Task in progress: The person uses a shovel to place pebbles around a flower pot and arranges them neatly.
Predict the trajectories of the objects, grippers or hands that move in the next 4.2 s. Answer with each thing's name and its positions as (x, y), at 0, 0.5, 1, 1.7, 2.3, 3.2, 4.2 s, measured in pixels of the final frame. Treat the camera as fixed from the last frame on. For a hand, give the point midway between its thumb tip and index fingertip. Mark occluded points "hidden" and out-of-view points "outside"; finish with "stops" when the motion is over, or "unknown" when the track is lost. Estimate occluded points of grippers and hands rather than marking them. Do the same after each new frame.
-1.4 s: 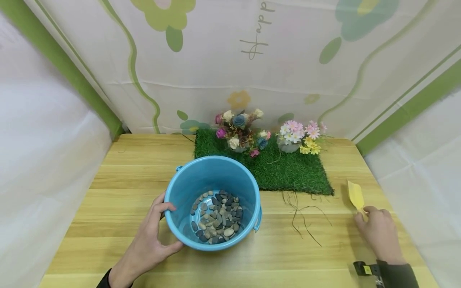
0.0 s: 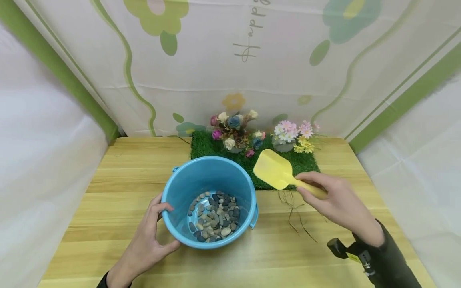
yellow toy shovel: (282, 175) (250, 176) (224, 179) (215, 183) (212, 191) (217, 197) (214, 203)
right hand: (299, 187) (272, 184) (243, 181) (233, 179) (226, 177) (215, 180) (210, 186)

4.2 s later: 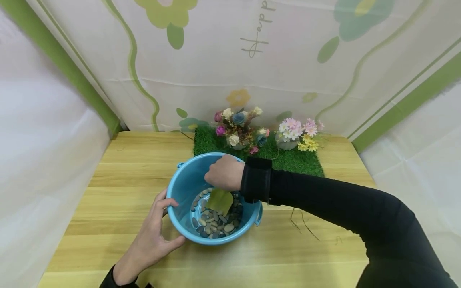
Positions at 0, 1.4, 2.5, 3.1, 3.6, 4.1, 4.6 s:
yellow toy shovel: (220, 200) (212, 213) (208, 213) stops
right hand: (216, 183) (217, 201) stops

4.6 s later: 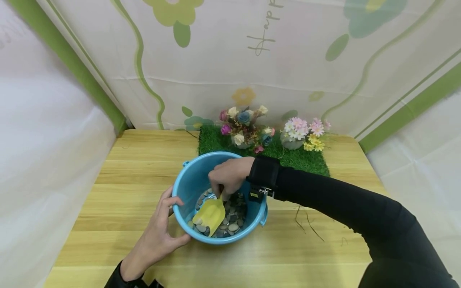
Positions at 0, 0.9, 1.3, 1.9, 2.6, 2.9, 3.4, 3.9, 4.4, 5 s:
yellow toy shovel: (212, 213) (214, 207) (216, 204) (231, 184) (269, 161) (287, 158) (308, 164) (322, 170) (320, 169) (316, 165)
dark gray pebble: (206, 231) (203, 228) (204, 223) (214, 202) (248, 170) (267, 163) (290, 164) (305, 166) (305, 166) (302, 163)
small beige pebble: (199, 222) (196, 216) (197, 210) (211, 188) (247, 158) (268, 153) (292, 156) (309, 161) (308, 161) (304, 159)
right hand: (221, 202) (228, 197) (231, 191) (249, 180) (288, 162) (306, 161) (327, 171) (339, 178) (336, 176) (331, 170)

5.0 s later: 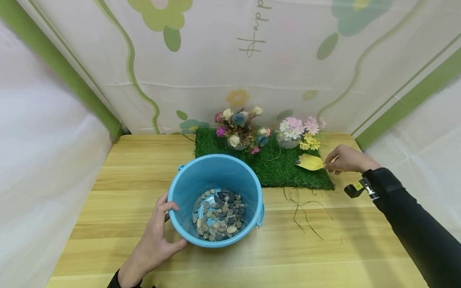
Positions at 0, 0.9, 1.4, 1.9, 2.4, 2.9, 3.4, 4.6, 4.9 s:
yellow toy shovel: (313, 163) (314, 159) (298, 148) (270, 141) (250, 152) (230, 168) (217, 181) (214, 205) (213, 209)
right hand: (327, 168) (335, 163) (322, 152) (293, 146) (272, 155) (248, 168) (236, 177) (219, 194) (217, 198)

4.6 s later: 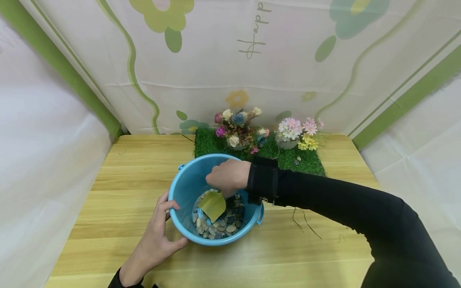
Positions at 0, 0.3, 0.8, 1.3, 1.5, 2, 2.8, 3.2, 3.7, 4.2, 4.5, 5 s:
yellow toy shovel: (214, 204) (213, 208) (213, 209) (212, 210) (212, 210) (212, 210) (210, 212) stops
right hand: (220, 193) (217, 198) (219, 198) (222, 200) (223, 200) (222, 199) (220, 202) stops

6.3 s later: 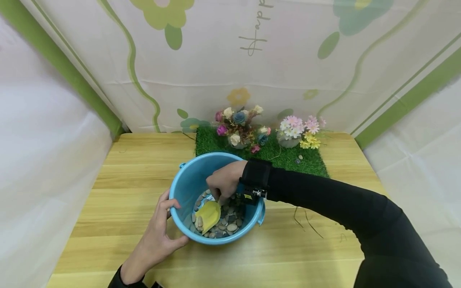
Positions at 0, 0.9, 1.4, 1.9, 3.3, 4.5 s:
yellow toy shovel: (210, 214) (211, 212) (212, 210) (212, 209) (210, 208) (244, 173)
oblong tan pebble: (200, 222) (199, 222) (197, 221) (197, 221) (196, 218) (233, 173)
oval cream pebble: hidden (195, 225) (192, 224) (191, 224) (191, 221) (221, 178)
gray-beige pebble: hidden (200, 231) (199, 231) (199, 231) (198, 229) (227, 186)
right hand: (222, 201) (226, 201) (228, 199) (228, 198) (225, 196) (264, 168)

